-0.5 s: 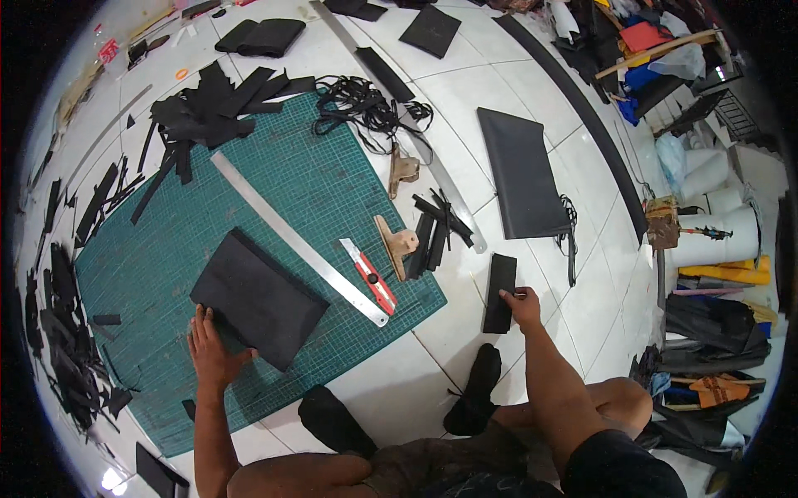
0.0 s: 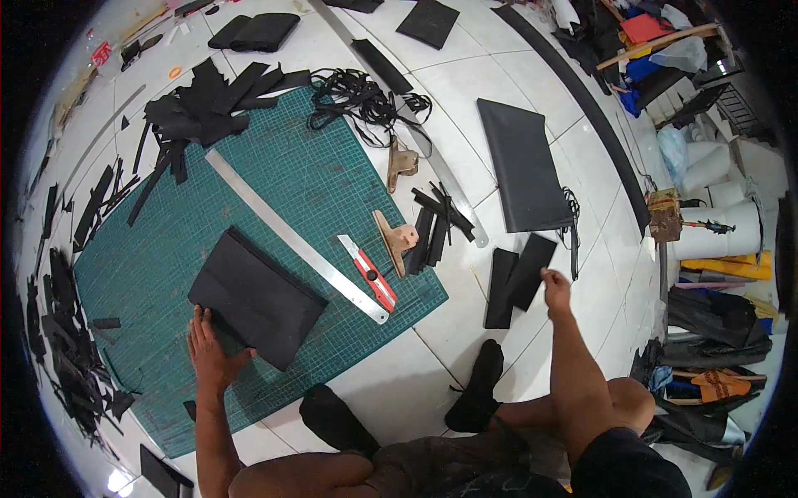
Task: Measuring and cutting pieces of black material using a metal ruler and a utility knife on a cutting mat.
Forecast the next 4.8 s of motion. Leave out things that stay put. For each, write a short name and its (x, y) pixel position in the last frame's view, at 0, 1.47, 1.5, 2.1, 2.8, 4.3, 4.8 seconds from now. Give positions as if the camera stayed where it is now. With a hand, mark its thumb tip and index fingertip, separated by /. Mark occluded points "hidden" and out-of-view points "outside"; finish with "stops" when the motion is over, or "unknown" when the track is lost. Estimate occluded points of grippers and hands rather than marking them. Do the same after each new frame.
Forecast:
small dark rectangular template piece: (529, 270) (246, 331) (248, 330) (247, 323) (248, 324) (246, 324) (252, 321)
left hand: (249, 355)/(204, 310) (258, 354)/(216, 309) (258, 354)/(216, 310) (266, 349)/(207, 309) (262, 343)/(220, 311) (267, 337)/(233, 305) (273, 337)/(240, 300)
right hand: (543, 268)/(542, 273) (275, 332)/(264, 305) (272, 340)/(260, 308) (280, 327)/(256, 301) unknown

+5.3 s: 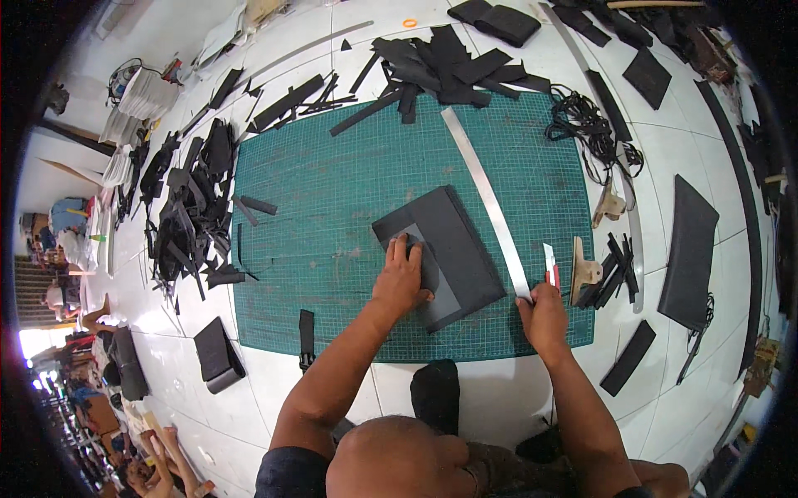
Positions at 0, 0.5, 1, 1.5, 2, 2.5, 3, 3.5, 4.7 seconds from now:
straight metal ruler: (490, 203) (443, 235) (424, 256) stops
right hand: (524, 300)/(534, 292) (478, 342)/(492, 320) (458, 353)/(468, 330) stops

